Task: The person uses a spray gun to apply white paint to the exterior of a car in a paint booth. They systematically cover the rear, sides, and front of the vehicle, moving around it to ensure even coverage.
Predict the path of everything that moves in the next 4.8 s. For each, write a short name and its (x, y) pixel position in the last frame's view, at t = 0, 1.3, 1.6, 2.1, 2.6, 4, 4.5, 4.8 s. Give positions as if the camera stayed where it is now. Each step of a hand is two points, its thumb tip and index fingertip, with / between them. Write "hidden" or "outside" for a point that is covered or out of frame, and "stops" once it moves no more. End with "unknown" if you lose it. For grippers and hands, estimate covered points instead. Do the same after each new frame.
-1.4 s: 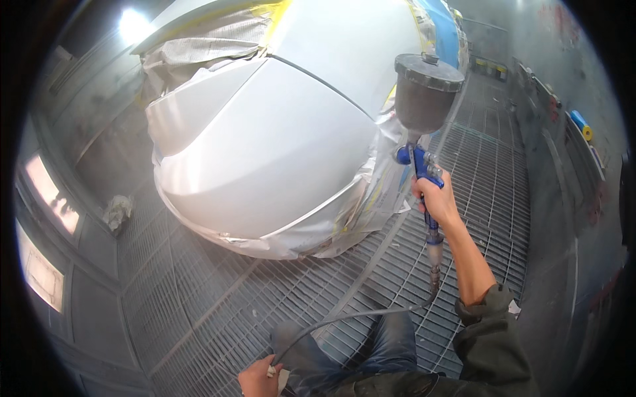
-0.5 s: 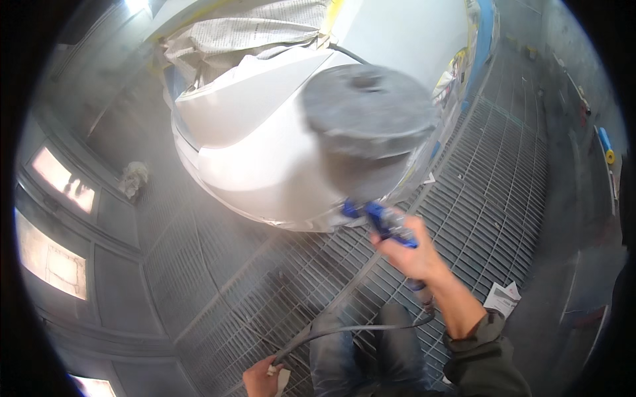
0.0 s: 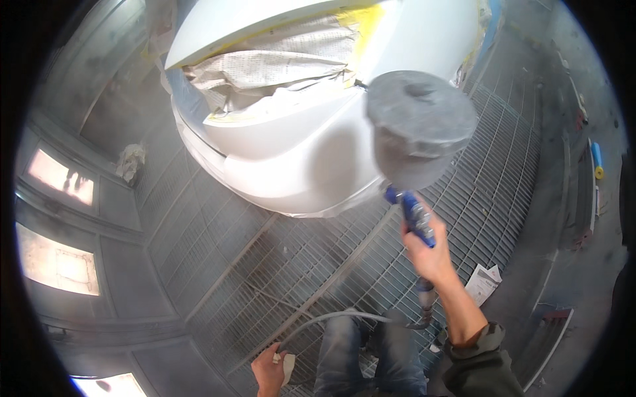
blue spray gun with grey cup: (409, 185) (418, 134) (331, 91) (465, 124) (476, 150) (461, 134) (471, 122) (477, 130)
grey air hose: (343, 314) (343, 327) (348, 337) (366, 312) (380, 276) (370, 279) (375, 275) (392, 264)
small beige cloth: (287, 368) outside outside outside (306, 381) (297, 378) (300, 378) (310, 370)
left hand: (286, 355)/(278, 345) (266, 380)/(256, 371) (263, 388)/(253, 381) (280, 380)/(270, 373) (298, 367)/(291, 363) (288, 363)/(278, 359) (293, 365)/(283, 361) (305, 358)/(293, 352)
right hand: (405, 236)/(408, 193) (431, 207)/(417, 157) (381, 170)/(362, 157) (470, 177)/(453, 161) (467, 176)/(462, 173) (464, 172)/(453, 160) (475, 158)/(469, 155) (475, 159)/(470, 158)

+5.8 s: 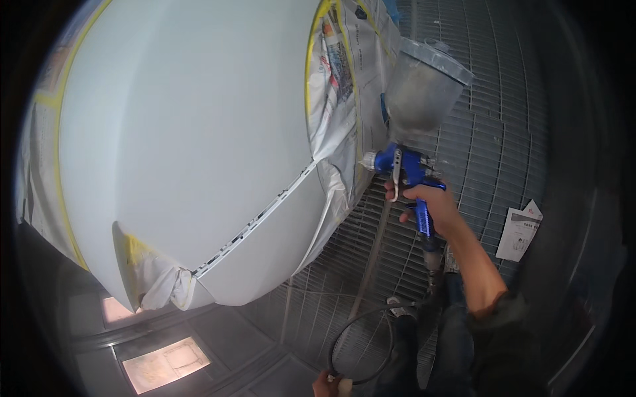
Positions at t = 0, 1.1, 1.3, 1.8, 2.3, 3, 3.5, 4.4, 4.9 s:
blue spray gun with grey cup: (407, 149) (462, 236) (462, 264) (423, 344) (390, 382) outside outside outside (249, 375)
grey air hose: (362, 316) (365, 325) (364, 334) (326, 352) (314, 375) outside outside (293, 392) (276, 385)
small beige cloth: (345, 387) (341, 385) (341, 385) (315, 383) (317, 385) (320, 389) (316, 386) (308, 381) (304, 395)
left hand: (341, 372)/(336, 368) (338, 370)/(333, 367) (336, 373)/(331, 369) (310, 372)/(304, 367) (308, 378)/(305, 376) (316, 383)/(314, 377) (308, 383)/(309, 382) (302, 374)/(300, 370) (297, 389)/(296, 385)
right hand: (407, 193)/(392, 179) (442, 267)/(438, 252) (447, 292)/(444, 278) (400, 358)/(400, 342) (371, 391)/(372, 380) outside outside outside (255, 378)/(257, 374)

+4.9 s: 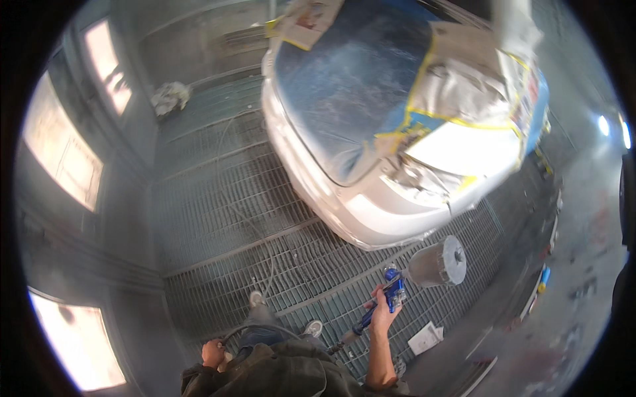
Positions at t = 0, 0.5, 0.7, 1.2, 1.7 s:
blue spray gun with grey cup: (403, 278) (316, 208) (282, 176) (250, 125) (237, 69)
grey air hose: (266, 327) (205, 287) (180, 259) (168, 202) (166, 130)
small beige cloth: (227, 359) (199, 340) (173, 317) (155, 268) (141, 179)
left hand: (224, 347)/(223, 342) (194, 327)/(193, 324) (171, 302)/(169, 298) (153, 257)/(152, 257) (143, 171)/(143, 170)
right hand: (381, 289)/(383, 286) (297, 225)/(303, 222) (265, 192)/(275, 192) (235, 136)/(241, 137) (226, 79)/(232, 80)

